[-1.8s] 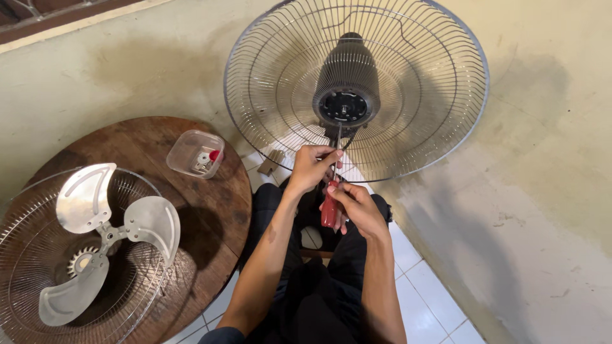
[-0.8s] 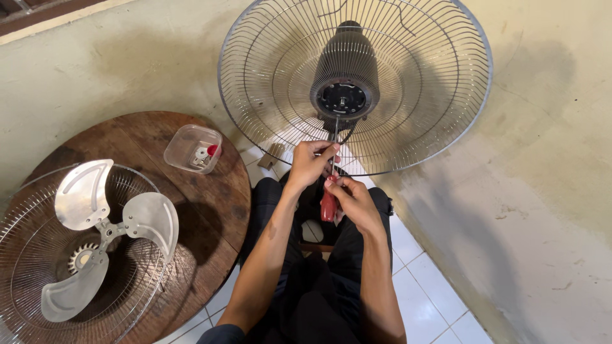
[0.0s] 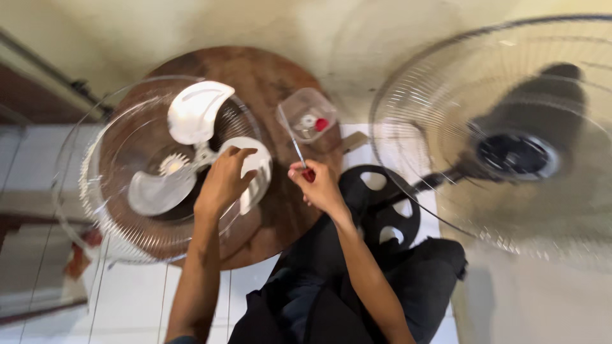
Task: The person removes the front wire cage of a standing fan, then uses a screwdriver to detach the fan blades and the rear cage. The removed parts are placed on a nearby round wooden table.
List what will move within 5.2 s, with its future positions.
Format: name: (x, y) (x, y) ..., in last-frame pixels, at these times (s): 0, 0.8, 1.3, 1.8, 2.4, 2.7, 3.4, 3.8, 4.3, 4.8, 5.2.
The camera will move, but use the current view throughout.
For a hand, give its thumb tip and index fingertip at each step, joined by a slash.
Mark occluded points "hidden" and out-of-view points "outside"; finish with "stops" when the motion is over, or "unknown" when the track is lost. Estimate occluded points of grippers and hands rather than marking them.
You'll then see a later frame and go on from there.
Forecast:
red-handled screwdriver: (304, 164) (257, 164) hidden hidden (173, 183) (178, 178) (234, 149) (382, 215) (456, 254) (451, 249) (448, 248)
three-blade metal fan propeller: (205, 157) (168, 152) (127, 179) (132, 182) (126, 197) (136, 192) (136, 185) stops
left hand: (256, 173)/(253, 151) (166, 172)/(165, 151) (119, 196)/(119, 178) (122, 194)/(125, 182) (169, 183)/(139, 165) (179, 185)/(153, 168) (202, 117)/(206, 106) (393, 144)/(407, 137) (493, 206)/(499, 196) (488, 198)/(493, 187) (486, 196)/(491, 186)
right hand: (291, 173)/(292, 171) (245, 171)/(253, 166) (198, 196)/(210, 191) (197, 204)/(208, 198) (178, 197)/(185, 178) (185, 197)/(189, 176) (230, 154)/(233, 156) (384, 203)/(371, 209) (466, 244)/(451, 235) (459, 243)/(450, 231) (457, 242)/(449, 229)

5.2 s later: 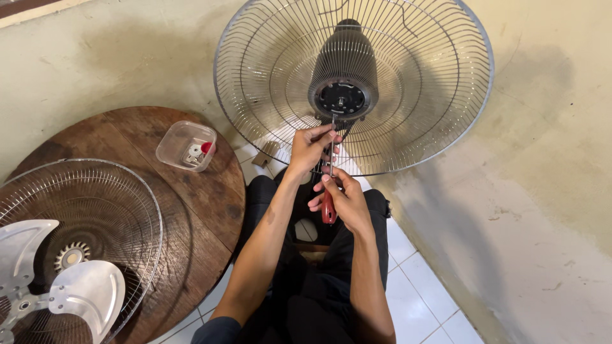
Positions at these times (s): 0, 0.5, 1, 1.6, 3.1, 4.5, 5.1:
left hand: (333, 132)/(335, 124) (334, 132)/(336, 125) (334, 133)/(337, 126) (334, 132)/(338, 125) (334, 132)/(338, 125) (336, 134)/(340, 139) (333, 135)/(340, 137)
right hand: (326, 175)/(320, 171) (326, 176)/(321, 173) (327, 176)/(321, 173) (330, 173)/(320, 172) (324, 177)/(319, 174) (329, 179)/(323, 181) (326, 181)/(325, 183)

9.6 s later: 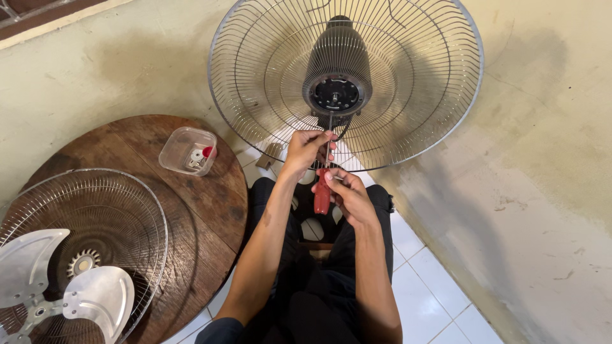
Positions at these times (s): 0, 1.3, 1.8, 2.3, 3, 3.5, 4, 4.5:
left hand: (329, 131)/(336, 138) (328, 129)/(336, 135) (329, 127)/(337, 132) (329, 125)/(337, 130) (328, 123)/(337, 127) (329, 122)/(337, 126) (332, 124)/(333, 120) (335, 124)/(333, 122)
right hand: (328, 173)/(319, 173) (334, 180)/(324, 173) (327, 177)/(324, 173) (324, 177)/(323, 172) (334, 184)/(324, 174) (328, 183)/(319, 173) stops

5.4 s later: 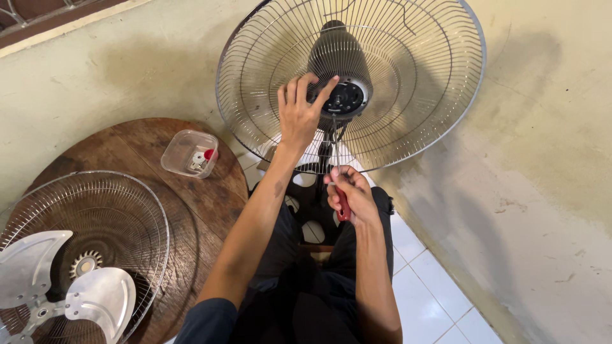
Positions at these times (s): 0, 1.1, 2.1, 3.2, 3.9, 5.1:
left hand: (315, 99)/(335, 75) (327, 117)/(332, 112) (321, 122)/(328, 112) (322, 123)/(328, 112) (335, 130)/(329, 132) (323, 117)/(336, 121)
right hand: (336, 170)/(332, 173) (339, 169)/(337, 164) (326, 148)/(329, 153) (331, 142)/(334, 146) (333, 142)/(336, 145) (342, 171)/(336, 176)

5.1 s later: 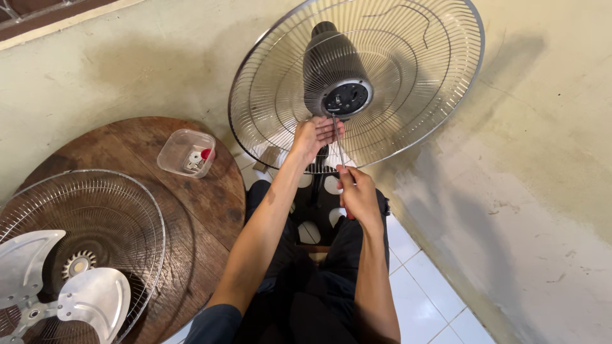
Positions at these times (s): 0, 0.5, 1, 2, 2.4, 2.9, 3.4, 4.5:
red-handled screwdriver: (344, 177) (350, 173) (349, 181) (343, 176) (352, 177) (354, 181) (347, 186) (372, 202)
rear wire fan cage with open center ring: (348, 97) (354, 100) (355, 101) (352, 132) (346, 129) (342, 133) (331, 140) (324, 145)
left hand: (322, 116)/(335, 121) (326, 117)/(335, 119) (331, 113)/(335, 119) (332, 140)/(335, 141) (338, 136)/(340, 132) (340, 138)/(338, 134) (331, 145)/(328, 135) (326, 142)/(333, 141)
right hand: (341, 171)/(335, 176) (343, 176)/(344, 162) (349, 172)/(339, 164) (337, 181)/(337, 178) (343, 184)/(347, 182) (349, 189)/(353, 188) (340, 193)/(345, 193) (367, 216)/(371, 196)

